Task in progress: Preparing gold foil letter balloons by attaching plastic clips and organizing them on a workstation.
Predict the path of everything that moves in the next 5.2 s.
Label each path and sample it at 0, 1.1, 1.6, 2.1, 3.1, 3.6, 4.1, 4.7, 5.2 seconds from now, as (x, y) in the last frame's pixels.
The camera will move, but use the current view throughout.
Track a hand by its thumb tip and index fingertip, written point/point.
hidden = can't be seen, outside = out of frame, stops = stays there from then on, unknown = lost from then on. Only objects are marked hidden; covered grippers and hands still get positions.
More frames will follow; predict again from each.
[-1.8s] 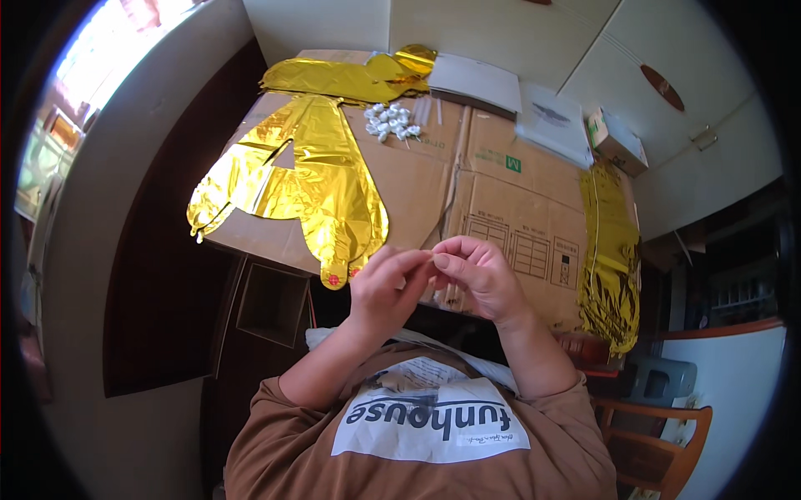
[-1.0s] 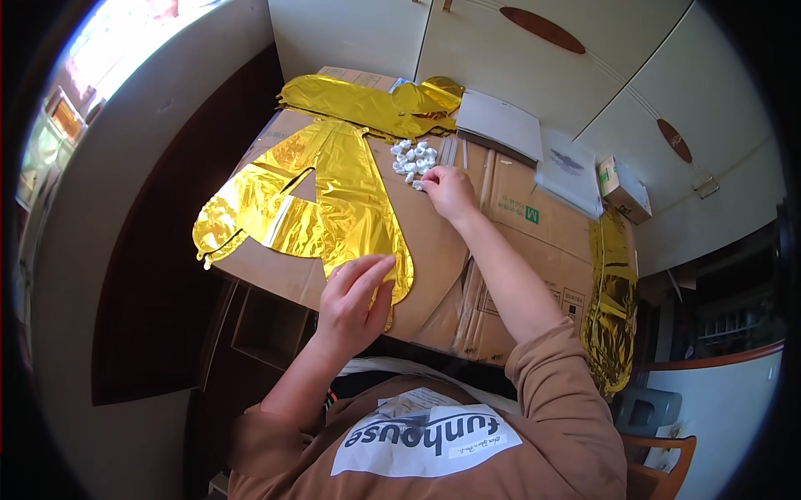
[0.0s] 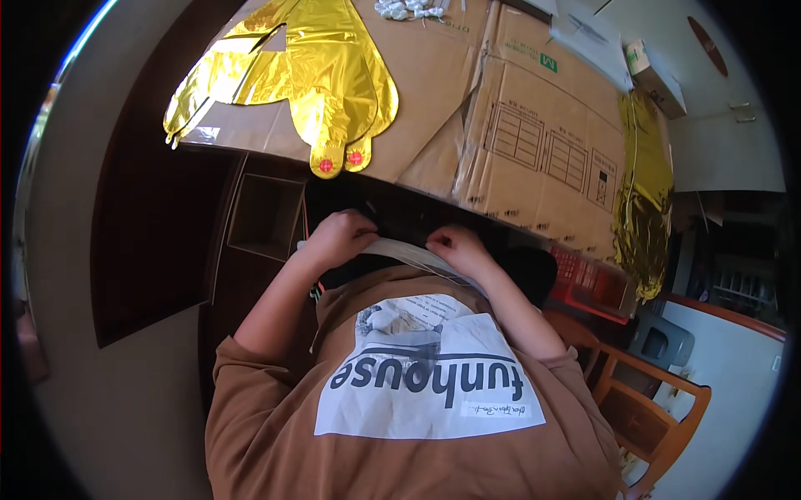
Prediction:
white ribbon: hidden (414, 259) (481, 268) (477, 291) (505, 242) (368, 186) (352, 120) (496, 287) (486, 245)
left hand: (373, 239)/(373, 231) (385, 247)/(395, 242) (435, 222)/(461, 220) (462, 331)/(480, 328) (467, 254)/(474, 248) (200, 70)/(197, 70) (313, 105)/(370, 106) (474, 299)/(494, 289) (456, 252)/(471, 245)
right hand: (429, 246)/(431, 242) (441, 296)/(420, 290) (477, 340)/(494, 342) (462, 256)/(472, 261) (535, 241)/(533, 243) (430, 276)/(434, 273) (467, 225)/(446, 231) (545, 105)/(538, 111) (557, 143)/(549, 158)

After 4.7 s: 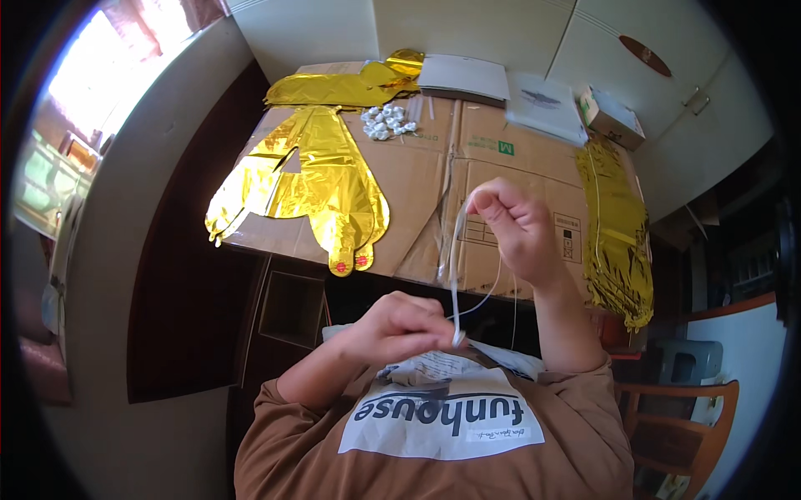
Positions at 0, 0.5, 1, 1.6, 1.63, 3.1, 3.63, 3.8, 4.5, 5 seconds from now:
white ribbon: (457, 335) (453, 310) (397, 233) (410, 228) (436, 254) (462, 290) (461, 266) (434, 228) (446, 266) (444, 260)
left hand: (444, 345)/(457, 337) (437, 319)/(447, 313) (414, 272)/(421, 260) (410, 244)/(415, 239) (424, 265)/(430, 259) (454, 302)/(462, 297) (440, 267)/(451, 261) (429, 246)/(438, 240) (429, 265)/(441, 264) (435, 261)/(443, 262)
right hand: (475, 206)/(473, 210) (487, 230)/(484, 242) (434, 299)/(441, 300) (451, 287)/(453, 293) (454, 276)/(456, 283) (448, 244)/(456, 249) (455, 236)/(460, 249) (445, 262)/(450, 269) (449, 256)/(449, 258) (456, 280)/(470, 281)

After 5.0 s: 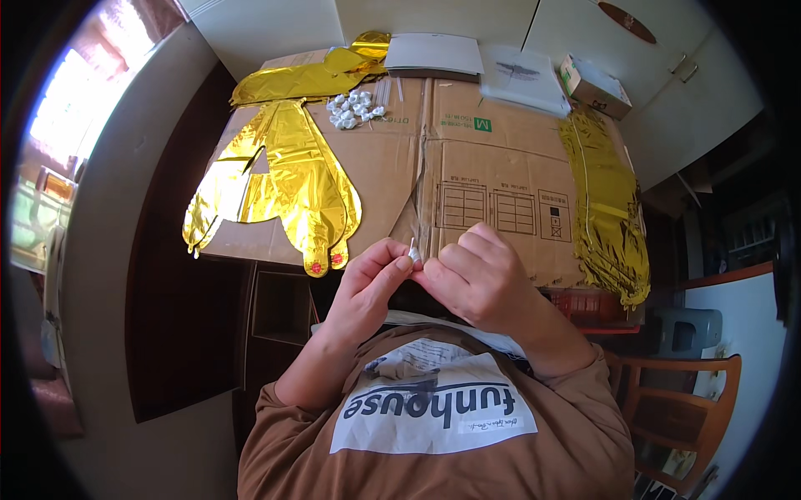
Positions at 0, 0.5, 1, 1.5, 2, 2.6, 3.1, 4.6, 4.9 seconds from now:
white ribbon: (414, 256) (419, 265) (422, 281) (426, 291) (373, 155) (364, 128) stops
white ribbon: hidden hidden hidden hidden hidden hidden hidden (396, 317) (344, 309)
left hand: (405, 258)/(415, 257) (417, 275)/(423, 271) (422, 291)/(422, 288) (413, 283)/(425, 288) (330, 236)/(344, 229) (323, 268)/(334, 261) (365, 311)/(363, 305) (383, 303)/(387, 297) (336, 321)/(346, 327)
right hand: (430, 277)/(445, 277) (431, 273)/(433, 265) (449, 263)/(450, 250) (436, 300)/(442, 285) (374, 151)/(379, 150) (394, 114)/(397, 118) (433, 314)/(435, 310) (404, 364)/(412, 359) (390, 355)/(394, 352)

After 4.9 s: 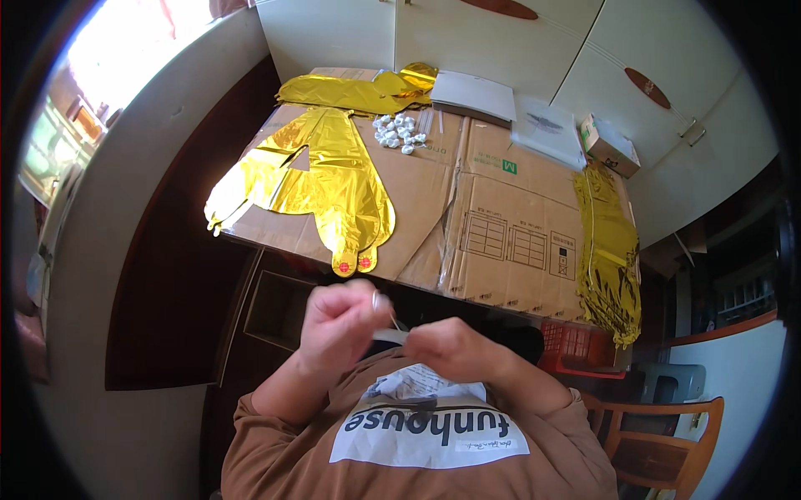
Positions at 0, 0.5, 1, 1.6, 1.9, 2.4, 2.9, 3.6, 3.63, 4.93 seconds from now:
white ribbon: (379, 302) (418, 306) (372, 308) (437, 364) (453, 329) (420, 294) (458, 335) (427, 260) (443, 276) (455, 294)
left hand: (378, 307)/(385, 315) (407, 305)/(412, 299) (361, 303)/(375, 316) (427, 373)/(433, 373) (443, 341)/(447, 340) (419, 298)/(426, 295) (442, 338)/(447, 333) (424, 265)/(426, 267) (433, 283)/(435, 285) (439, 292)/(445, 284)
right hand: (411, 355)/(414, 354) (427, 354)/(433, 353) (427, 293)/(430, 304) (447, 297)/(452, 302) (457, 294)/(461, 305) (437, 330)/(443, 335) (454, 284)/(455, 294) (439, 302)/(446, 310) (448, 288)/(454, 297) (457, 259)/(460, 264)

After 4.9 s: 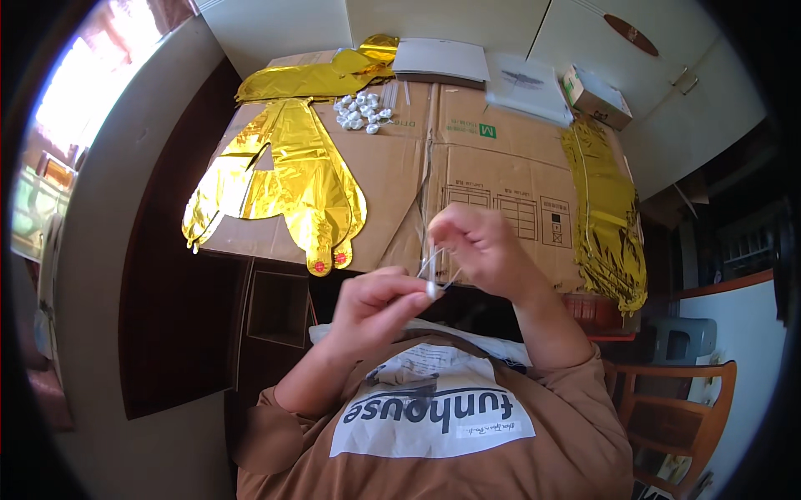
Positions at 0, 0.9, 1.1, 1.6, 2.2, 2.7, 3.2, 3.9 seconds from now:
white ribbon: (433, 290) (456, 290) (415, 240) (461, 279) (450, 241) (441, 224) (432, 230) (416, 240)
left hand: (416, 289)/(421, 280) (430, 291)/(439, 286) (404, 258)/(411, 250) (434, 284)/(444, 276) (437, 255)/(446, 251) (416, 240)/(432, 237) (426, 251)/(429, 245) (413, 252)/(418, 254)
right hand: (431, 252)/(435, 256) (434, 252)/(441, 260) (425, 294)/(435, 295) (451, 247)/(459, 250) (447, 254)/(458, 254) (440, 253)/(451, 249) (439, 259)/(435, 255) (427, 268)/(424, 240)

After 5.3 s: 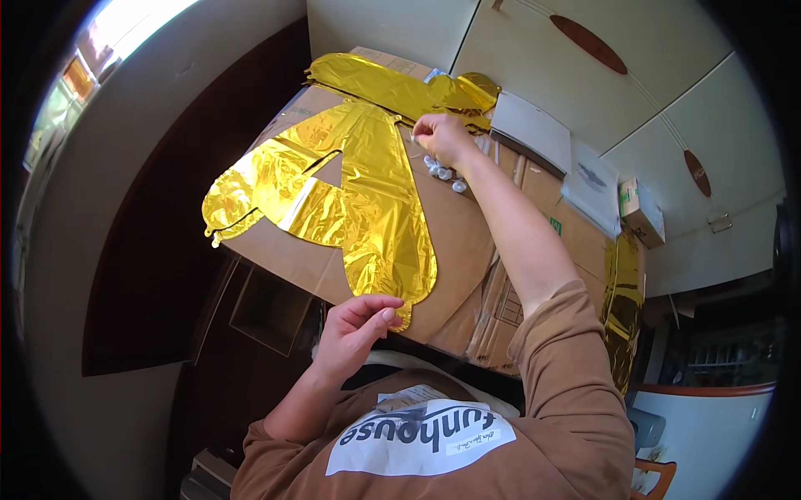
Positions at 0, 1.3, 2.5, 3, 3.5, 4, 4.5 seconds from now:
white ribbon: (414, 136) hidden (444, 176) stops
white ribbon: hidden hidden (469, 423) (465, 405) (486, 431) (487, 413) (480, 391)
left hand: (390, 310)/(400, 302) (388, 363)/(388, 356) (467, 413)/(472, 409) (458, 386)/(466, 380) (462, 441)/(468, 439) (462, 407)/(472, 408) (462, 401)/(468, 403)
right hand: (416, 137)/(416, 134) (418, 370)/(418, 364) (490, 412)/(444, 399) (467, 444)/(468, 441) (495, 406)/(497, 404) (496, 434)/(494, 431) (480, 437)/(482, 434)

